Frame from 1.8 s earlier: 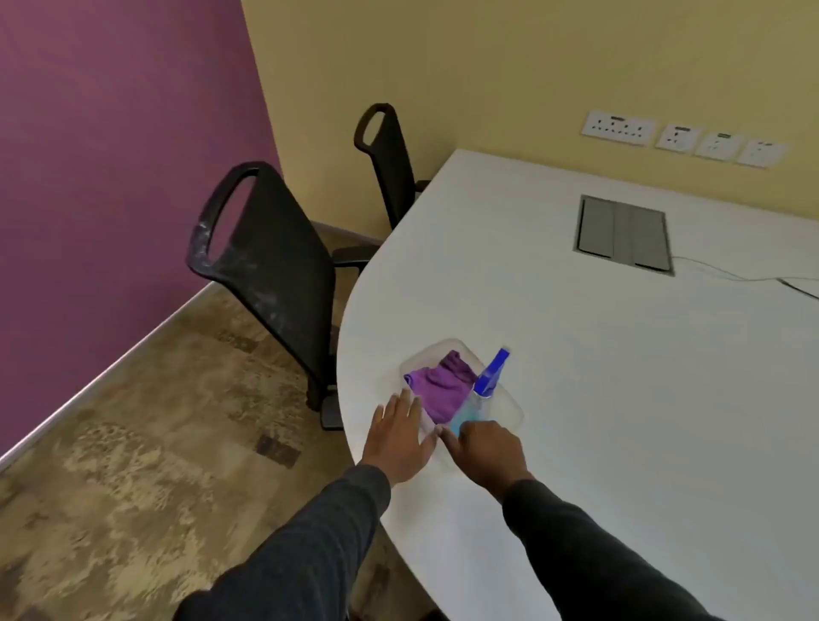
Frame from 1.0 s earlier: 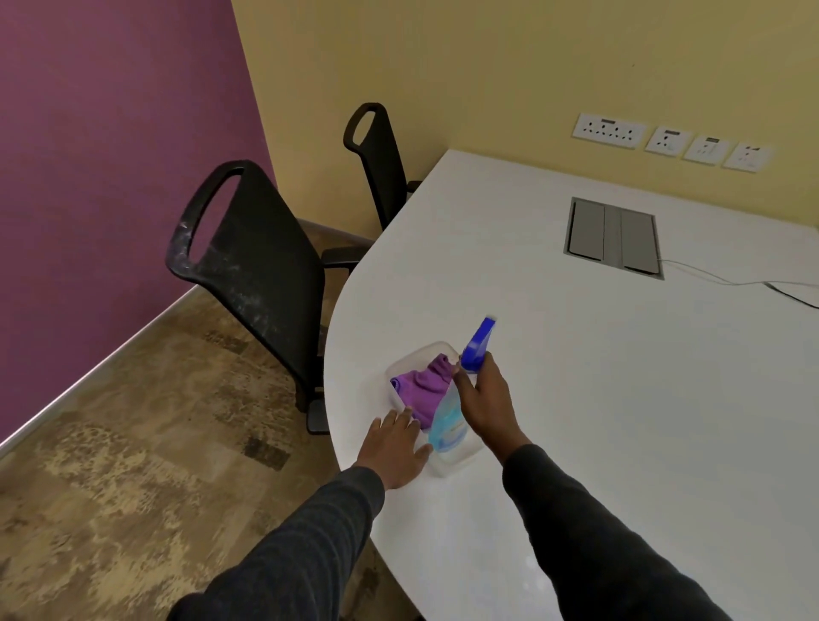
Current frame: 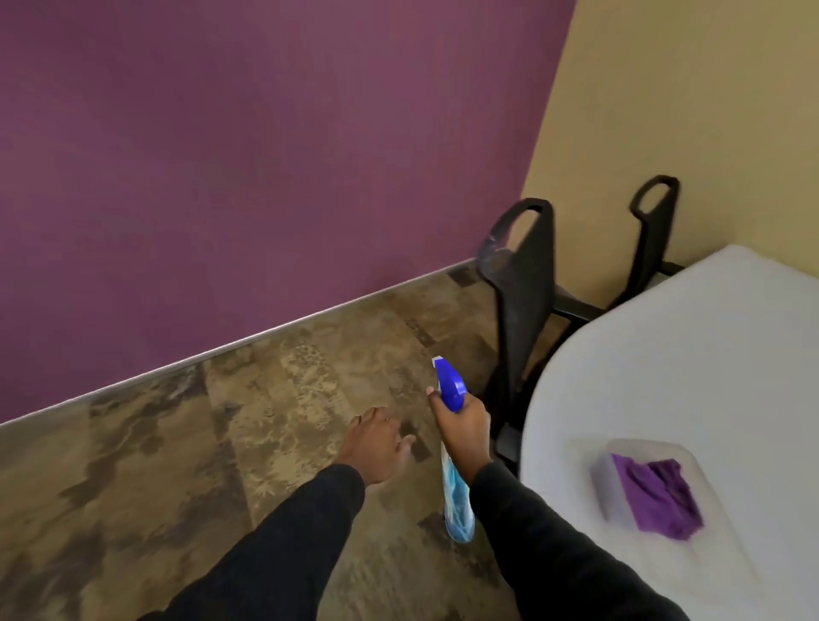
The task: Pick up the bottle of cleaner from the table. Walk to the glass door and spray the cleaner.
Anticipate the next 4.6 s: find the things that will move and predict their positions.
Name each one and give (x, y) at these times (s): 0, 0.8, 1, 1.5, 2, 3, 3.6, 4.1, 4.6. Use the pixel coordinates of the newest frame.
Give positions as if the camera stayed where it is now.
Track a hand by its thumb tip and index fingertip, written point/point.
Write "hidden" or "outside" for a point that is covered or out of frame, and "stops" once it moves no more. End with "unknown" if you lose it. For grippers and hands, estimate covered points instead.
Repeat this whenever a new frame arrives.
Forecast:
spray bottle with blue nozzle: (454, 461) (33, 436) outside outside outside outside outside outside outside
left hand: (410, 437)/(396, 423) outside outside outside unknown
right hand: (430, 391)/(446, 419) outside outside outside outside unknown

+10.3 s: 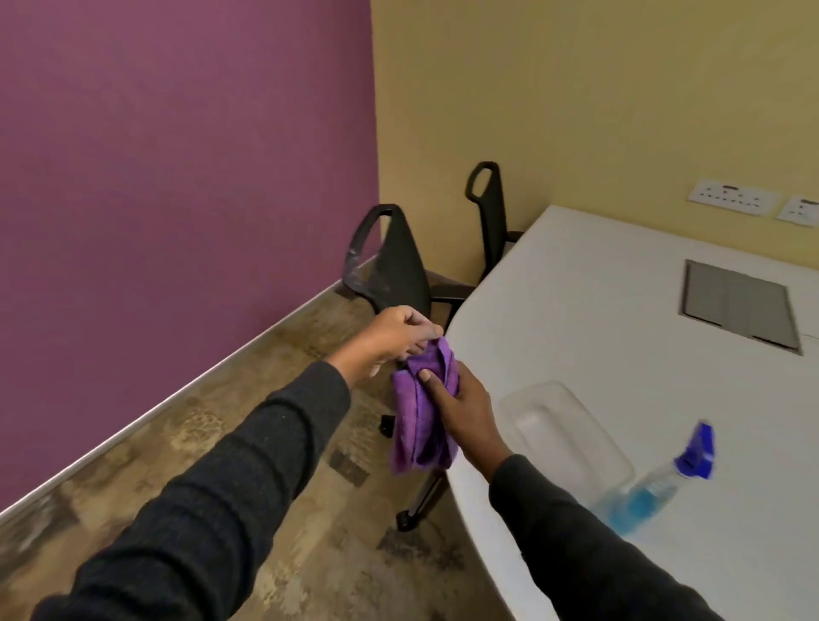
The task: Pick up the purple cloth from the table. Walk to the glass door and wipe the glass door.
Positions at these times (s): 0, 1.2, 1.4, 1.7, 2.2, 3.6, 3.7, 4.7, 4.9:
purple cloth: (422, 410) outside outside outside hidden hidden hidden hidden hidden
left hand: (441, 333)/(430, 333) outside outside outside unknown
right hand: (422, 368)/(425, 358) outside outside outside unknown

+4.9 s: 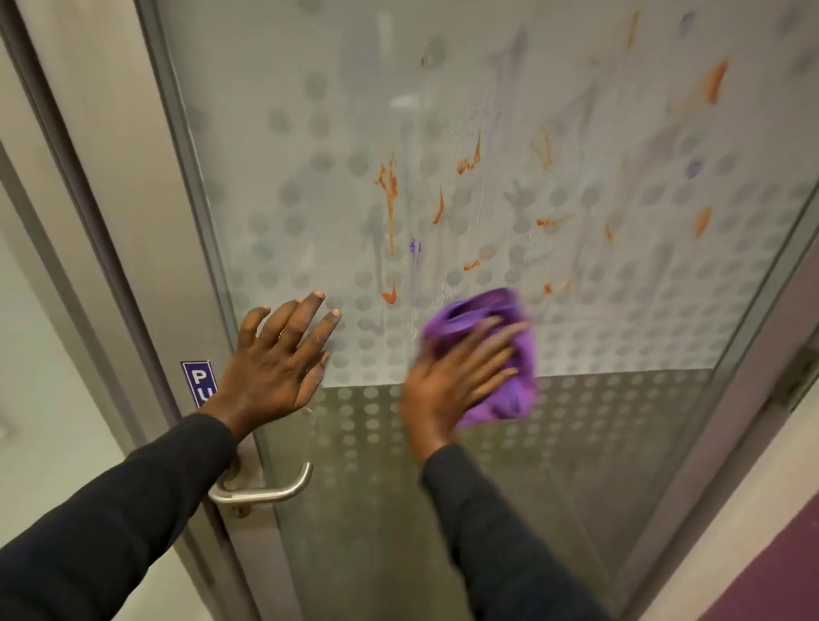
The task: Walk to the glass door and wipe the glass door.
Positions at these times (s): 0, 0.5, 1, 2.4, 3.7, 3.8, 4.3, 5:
purple cloth: (481, 355) (592, 319) (516, 323) (649, 286) (465, 280) (433, 305) (427, 176) (427, 225)
left hand: (322, 346)/(330, 303) (323, 352)/(329, 302) (325, 350)/(325, 304) (313, 258)/(301, 196) stops
right hand: (442, 336)/(505, 326) (551, 295)/(609, 283) (474, 294)/(537, 287) (608, 266)/(670, 249) (405, 291)/(443, 236) (380, 328)/(394, 269) (381, 213)/(363, 158) (404, 255)/(370, 216)

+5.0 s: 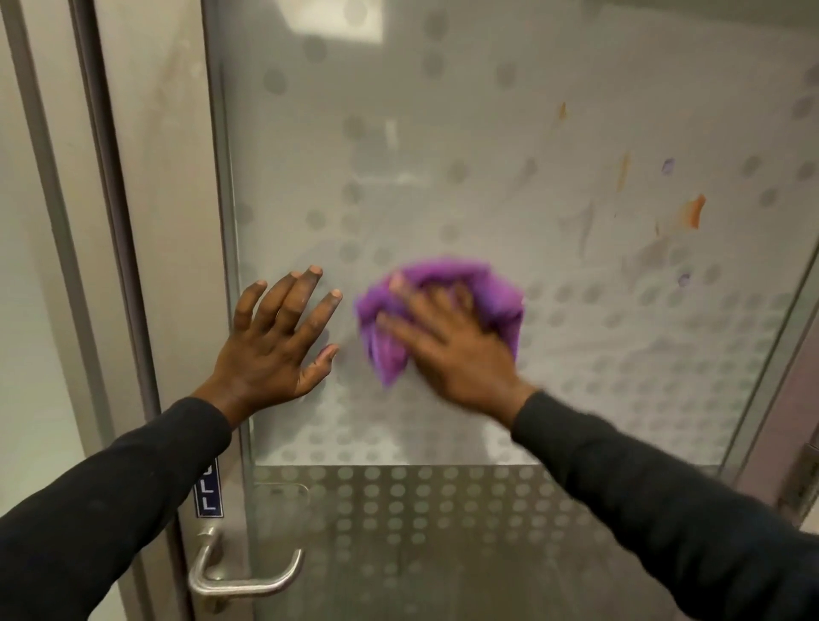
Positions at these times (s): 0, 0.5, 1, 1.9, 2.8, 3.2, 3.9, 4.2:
purple cloth: (442, 315) (537, 144) (456, 389) (497, 200) (368, 109) (367, 389) (495, 362) (676, 76)
left hand: (331, 337)/(330, 283) (330, 337)/(329, 282) (331, 340)/(331, 283) (332, 341)/(334, 286) (249, 169)/(226, 114) (357, 197)/(347, 150) (437, 190)/(426, 141) (436, 189)/(424, 140)
right hand: (418, 340)/(389, 305) (494, 171)/(468, 136) (447, 409)/(410, 397) (466, 238)/(436, 194) (314, 151)/(303, 65) (365, 406)/(316, 395) (486, 392)/(449, 362) (608, 108)/(623, 36)

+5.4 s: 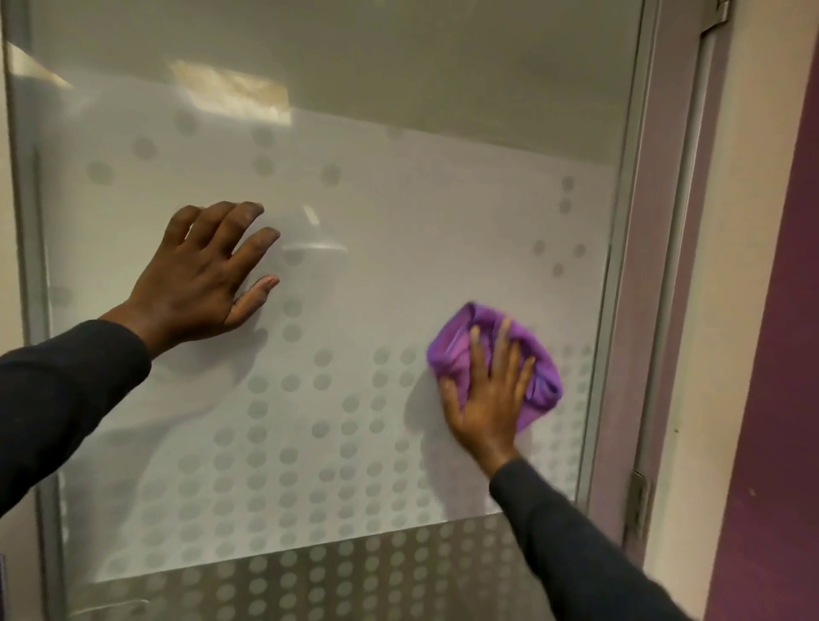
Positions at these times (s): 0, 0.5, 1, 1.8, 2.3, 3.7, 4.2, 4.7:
purple cloth: (495, 365) (494, 317) (461, 245) (562, 364) (366, 374) (463, 397) (590, 289) (412, 186)
left hand: (270, 272)/(259, 221) (269, 270)/(260, 222) (270, 271)/(261, 225) (270, 270)/(263, 223) (268, 269)/(262, 221) (270, 271)/(262, 223) (269, 269)/(262, 222) (196, 272)/(192, 218)
right hand: (446, 373)/(478, 326) (446, 320)/(483, 282) (404, 239)/(453, 201) (538, 336)/(579, 329) (326, 395)/(340, 342) (421, 395)/(452, 361) (558, 254)/(607, 255) (343, 164)/(404, 140)

